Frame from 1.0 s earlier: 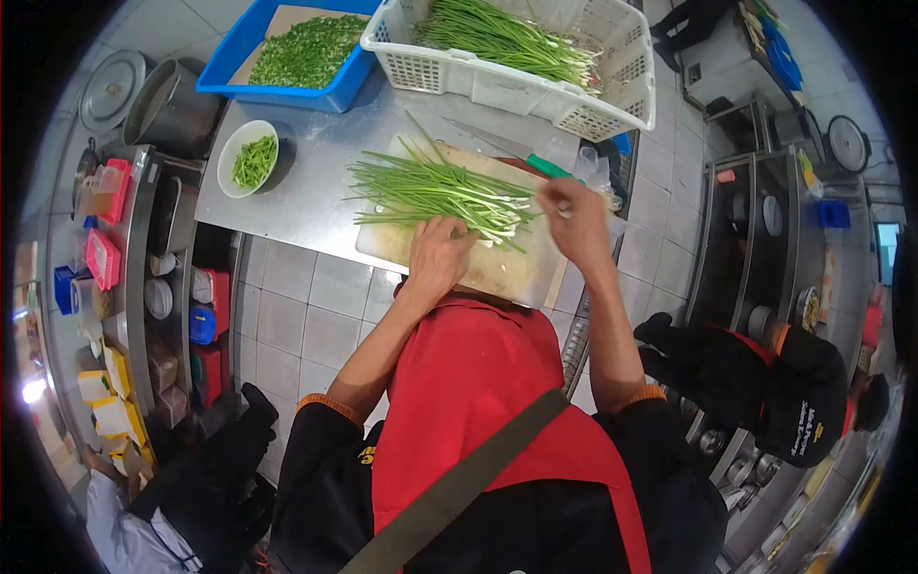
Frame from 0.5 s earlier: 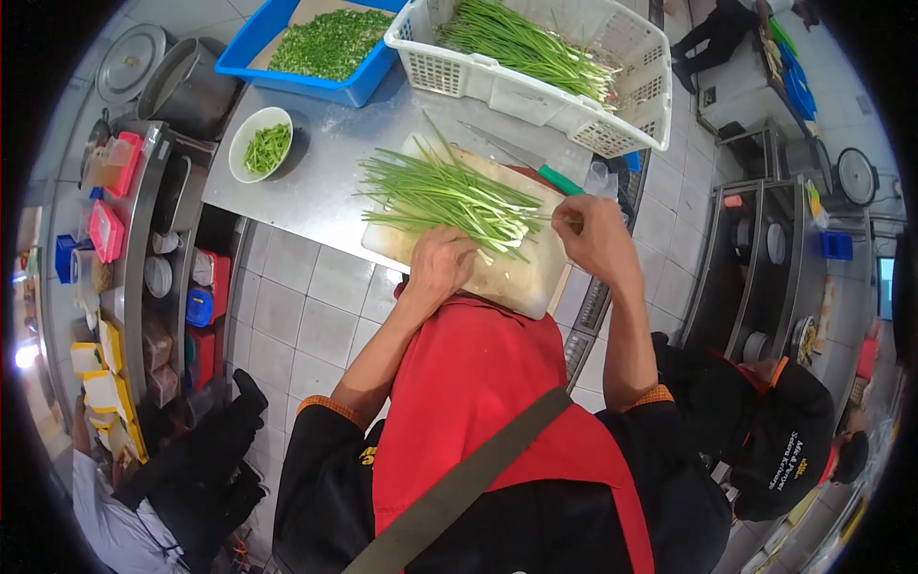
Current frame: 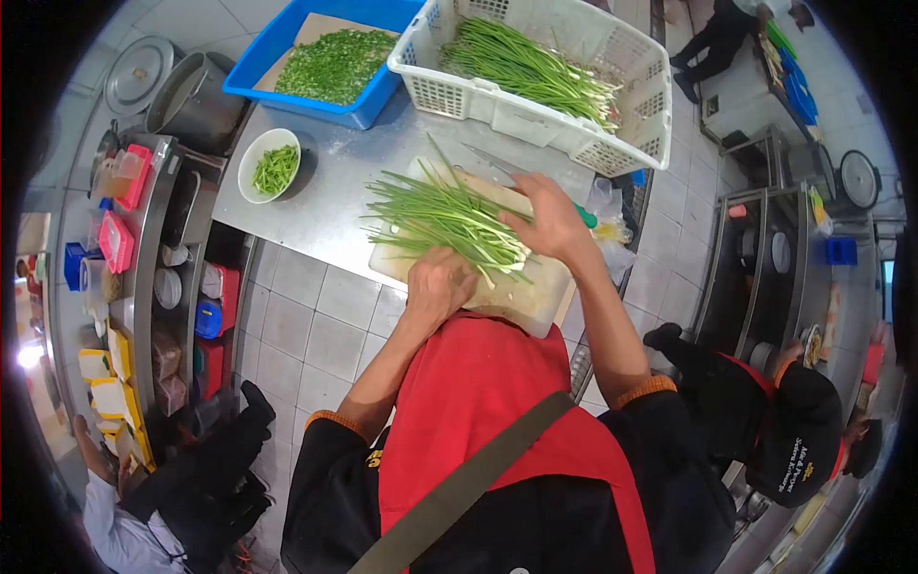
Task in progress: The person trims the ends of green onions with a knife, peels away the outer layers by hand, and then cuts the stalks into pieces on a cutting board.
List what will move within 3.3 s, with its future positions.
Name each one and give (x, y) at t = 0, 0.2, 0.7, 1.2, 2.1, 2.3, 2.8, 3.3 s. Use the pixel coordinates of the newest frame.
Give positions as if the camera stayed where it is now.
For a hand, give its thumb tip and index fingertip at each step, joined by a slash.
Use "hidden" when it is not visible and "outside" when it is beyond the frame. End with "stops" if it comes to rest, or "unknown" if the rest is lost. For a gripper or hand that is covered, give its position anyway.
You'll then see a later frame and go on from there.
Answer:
bunch of green onions: (450, 221) (446, 221) (431, 232) (440, 230) (436, 233) (434, 233) (433, 232) (426, 232)
left hand: (473, 281)/(466, 271) (463, 273)/(457, 233) (465, 259)/(486, 225) (478, 272)/(503, 219) (500, 282)/(514, 227) (504, 287)/(514, 228) (498, 287)/(513, 230) (498, 276)/(512, 226)
right hand: (504, 218)/(518, 180) (482, 271)/(512, 205) (498, 268)/(500, 229) (502, 270)/(516, 221) (522, 249)/(520, 232) (541, 247)/(552, 231) (531, 245)/(546, 225) (508, 248)/(533, 228)

